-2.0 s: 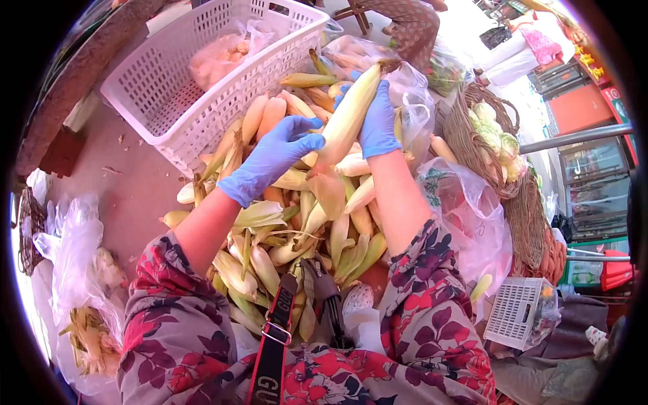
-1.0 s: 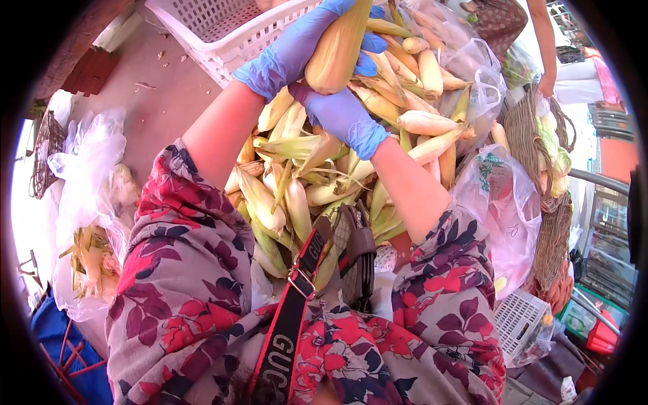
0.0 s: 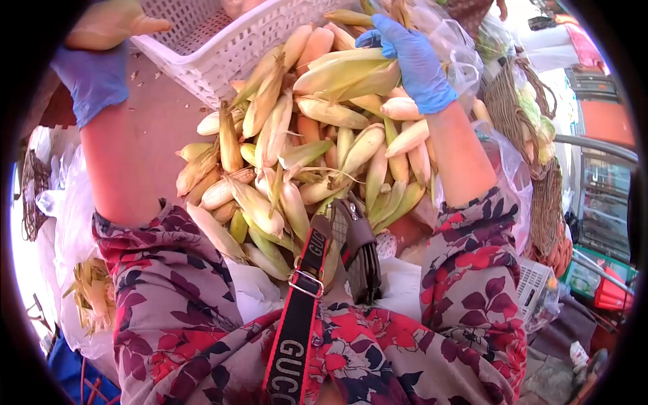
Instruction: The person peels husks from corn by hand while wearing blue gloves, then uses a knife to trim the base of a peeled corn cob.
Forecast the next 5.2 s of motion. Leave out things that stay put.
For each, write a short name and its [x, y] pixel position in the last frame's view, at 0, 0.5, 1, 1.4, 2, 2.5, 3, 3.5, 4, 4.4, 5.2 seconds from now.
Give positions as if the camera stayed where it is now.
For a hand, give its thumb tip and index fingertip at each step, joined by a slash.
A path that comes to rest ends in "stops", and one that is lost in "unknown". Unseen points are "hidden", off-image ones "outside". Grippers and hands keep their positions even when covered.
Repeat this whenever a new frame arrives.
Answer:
pale green corn ear: [104, 25] [443, 96] [496, 191] [494, 201] [490, 216] stops
plastic bag with green print: [503, 187] [503, 187] [503, 187] [496, 205] [490, 199] stops
corn ear with white kernels: hidden hidden [387, 145] [387, 145] [345, 164] [356, 114] [351, 89] [357, 95] [348, 107] [359, 106] [331, 62]
plump pale corn ear: hidden hidden [351, 114] [341, 114] [301, 105] [291, 104] stops
left hand: [100, 136]/[189, 67] [439, 91]/[433, 82] [393, 164]/[384, 147] [315, 123]/[324, 96] [289, 114]/[273, 98] [377, 113]/[372, 95] [345, 58]/[373, 71] [368, 77]/[367, 75] [362, 95]/[355, 87] [367, 110]/[358, 112] [325, 24]/[331, 29]
right hand: [376, 14]/[384, 43] [447, 263]/[456, 248] [486, 205]/[498, 197] [488, 164]/[487, 163] [358, 164]/[346, 147] [374, 81]/[368, 93] [400, 71]/[390, 68] [381, 71]/[378, 66] [365, 95]/[368, 94] [365, 93]/[368, 100] [355, 161]/[366, 157]

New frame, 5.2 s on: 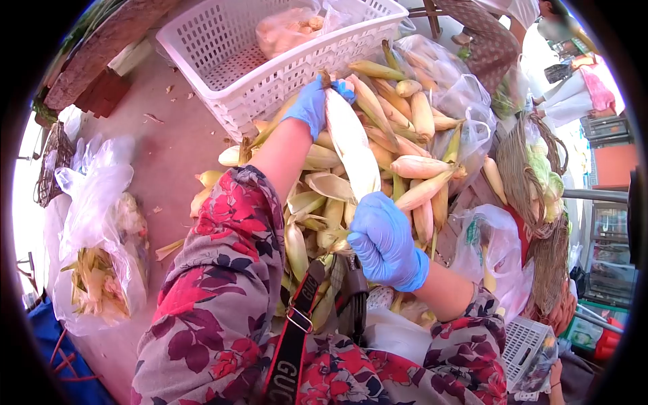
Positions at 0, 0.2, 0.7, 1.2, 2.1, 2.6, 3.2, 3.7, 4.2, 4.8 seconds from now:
corn ear with white kernels: [341, 122] [343, 126] [434, 127] [416, 126] [321, 45] hidden hidden hidden hidden hidden
bunch of pale corn husks: hidden [363, 176] [380, 143] [370, 189] [96, 274] hidden hidden hidden hidden hidden
broad curved husk leaf: hidden hidden hidden hidden hidden hidden [347, 153] [339, 165] [207, 126] [186, 146]
narrow green husk piece: hidden hidden hidden hidden hidden hidden hidden [280, 195] [225, 114] [162, 156]
left hand: [343, 80]/[349, 85] [329, 74]/[350, 82] [356, 99]/[370, 103] [391, 167]/[400, 147] [117, 260]/[100, 259] [155, 143]/[151, 129] [313, 220]/[321, 200] [297, 182]/[302, 184] [209, 126]/[217, 124] [151, 143]/[137, 139]
right hand: [345, 220]/[356, 217] [351, 176]/[369, 157] [452, 108]/[435, 109] [428, 108]/[405, 103] [320, 20]/[305, 28] [343, 105]/[333, 111] [354, 167]/[359, 167] [349, 178]/[347, 185] [292, 201]/[295, 191] [339, 190]/[343, 167]

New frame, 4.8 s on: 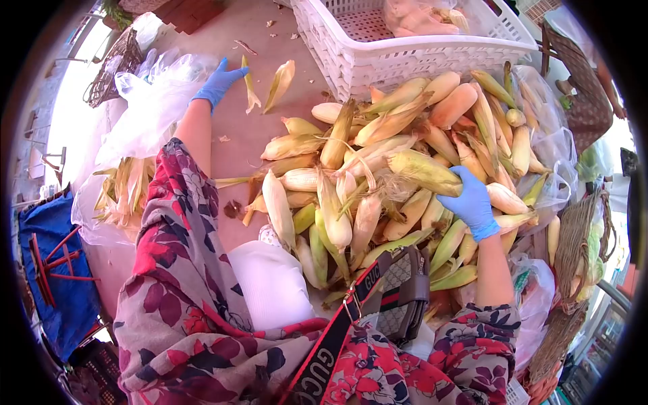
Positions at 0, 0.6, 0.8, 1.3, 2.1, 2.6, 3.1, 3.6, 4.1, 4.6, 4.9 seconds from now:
broad curved husk leaf: [279, 84] [296, 95] stops
narrow green husk piece: [249, 86] [259, 100] stops
large yellowish corn ear: [424, 172] [462, 125] [499, 120] [519, 157] [497, 146] [495, 138] [501, 145] [496, 110] [501, 122] [493, 125] [483, 144]
left hand: [244, 68]/[226, 60] [449, 152]/[442, 124] [487, 149]/[477, 105] [518, 164]/[513, 160] [491, 160]/[486, 137] [491, 150]/[488, 130] [494, 128]/[499, 141] [484, 88]/[501, 109] [495, 87]/[503, 99] [501, 79]/[512, 92] [491, 90]/[497, 97]
right hand: [441, 195]/[452, 174] [492, 125]/[497, 108] [529, 131]/[520, 122] [543, 152]/[538, 145] [524, 143]/[518, 139] [511, 145]/[507, 146] [535, 146]/[532, 143] [480, 150]/[481, 149] [475, 161]/[466, 146] [473, 154]/[472, 148] [469, 165]/[484, 150]

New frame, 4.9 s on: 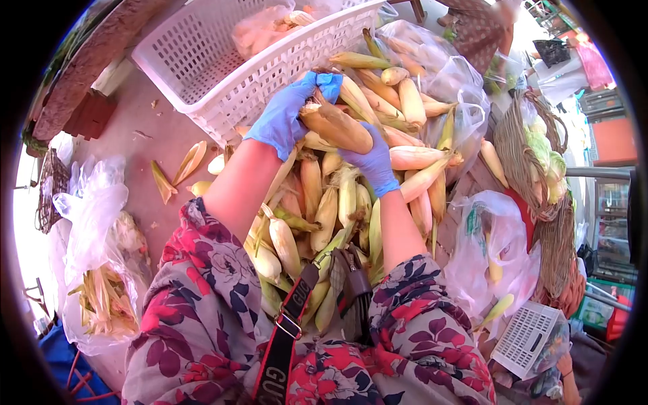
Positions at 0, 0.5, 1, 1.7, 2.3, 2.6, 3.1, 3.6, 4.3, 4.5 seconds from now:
large yellowish corn ear: [336, 125] [361, 107] [378, 129] [371, 112] [374, 113] [369, 98] [306, 99] [322, 101] [338, 172] [268, 172]
bunch of yellow corn husks: hidden hidden [362, 168] [346, 192] [348, 193] [346, 179] [294, 158] [302, 180] [314, 212] [310, 218]
left hand: [316, 72]/[330, 73] [314, 89]/[329, 81] [349, 125]/[352, 128] [386, 153]/[373, 114] [373, 162]/[376, 141] [371, 126]/[373, 113] [307, 54]/[320, 66] [329, 66]/[344, 70] [332, 200]/[329, 188] [281, 212]/[282, 211]
right hand: [337, 150]/[350, 127] [356, 116]/[373, 87] [396, 91]/[380, 97] [396, 67]/[374, 72] [407, 84]/[392, 72] [425, 101]/[413, 85] [367, 145]/[339, 157] [306, 146]/[303, 135] [302, 232]/[309, 214] [302, 252]/[316, 240]

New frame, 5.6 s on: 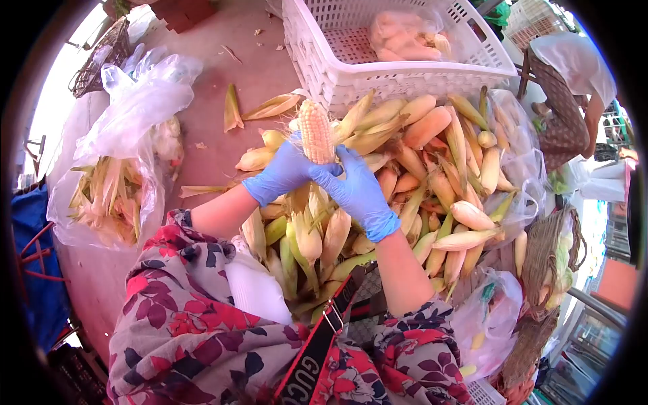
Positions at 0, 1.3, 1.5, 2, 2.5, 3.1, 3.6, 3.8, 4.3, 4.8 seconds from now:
broad curved husk leaf: [271, 106] [271, 106] [271, 106] [276, 105] [281, 103] [275, 116] [194, 115] [113, 180] hidden hidden
narrow green husk piece: [232, 108] [232, 108] [232, 108] [246, 98] [261, 88] [260, 107] [175, 115] [89, 182] hidden hidden
large yellowish corn ear: [316, 132] [498, 184] [472, 179] [455, 175] [428, 176] [459, 25] hidden hidden hidden hidden
bunch of yellow corn husks: [309, 197] [191, 136] [91, 206] [116, 186] hidden hidden hidden hidden hidden hidden
pinkish corn ear: hidden hidden hidden hidden hidden hidden hidden hidden [420, 167] [435, 177]
left hand: [337, 171]/[333, 149] [184, 163]/[188, 164] [98, 215]/[95, 215] [98, 151]/[92, 156] [273, 112]/[268, 97] [256, 122]/[255, 119] [176, 132]/[169, 112] [109, 202]/[95, 194] [156, 117]/[150, 101] [436, 195]/[427, 188]
right hand: [313, 171]/[330, 145] [503, 176]/[496, 168] [475, 171]/[466, 163] [456, 166]/[448, 159] [416, 158]/[427, 149] [471, 6]/[473, 11] [481, 151]/[473, 142] [474, 194]/[466, 188] [399, 229]/[400, 221] [439, 192]/[450, 185]

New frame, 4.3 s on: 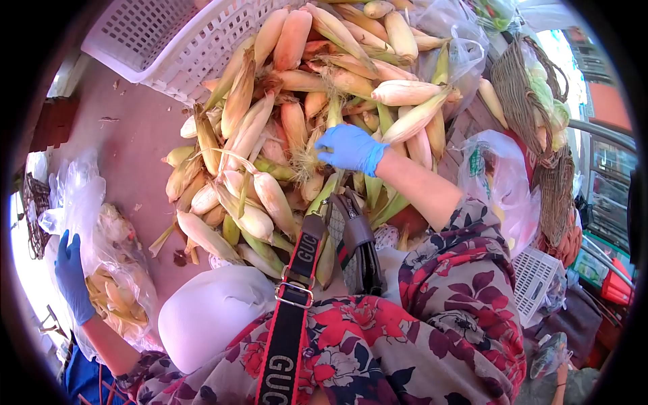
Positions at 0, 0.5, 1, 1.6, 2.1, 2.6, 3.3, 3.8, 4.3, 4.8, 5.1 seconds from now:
pinkish corn ear: [304, 81] [336, 78] [311, 76] [318, 57] [317, 60] [295, 49] [290, 46] [286, 41] [253, 37] [249, 19] [292, 45]
left hand: [73, 239]/[65, 231] [330, 99]/[321, 96] [312, 39]/[333, 47] [337, 75]/[315, 51] [336, 76]/[310, 48] [305, 24]/[307, 20] [279, 13]/[296, 16] [272, 5]/[304, 12] outside outside outside
right hand: [323, 156]/[323, 147] [352, 90]/[359, 75] [364, 86]/[344, 70] [343, 32]/[328, 30] [346, 35]/[326, 37] [337, 38]/[324, 32] [287, 41]/[304, 42] [310, 37]/[306, 48] [303, 103]/[315, 106] [388, 144]/[394, 118] [324, 127]/[310, 102]

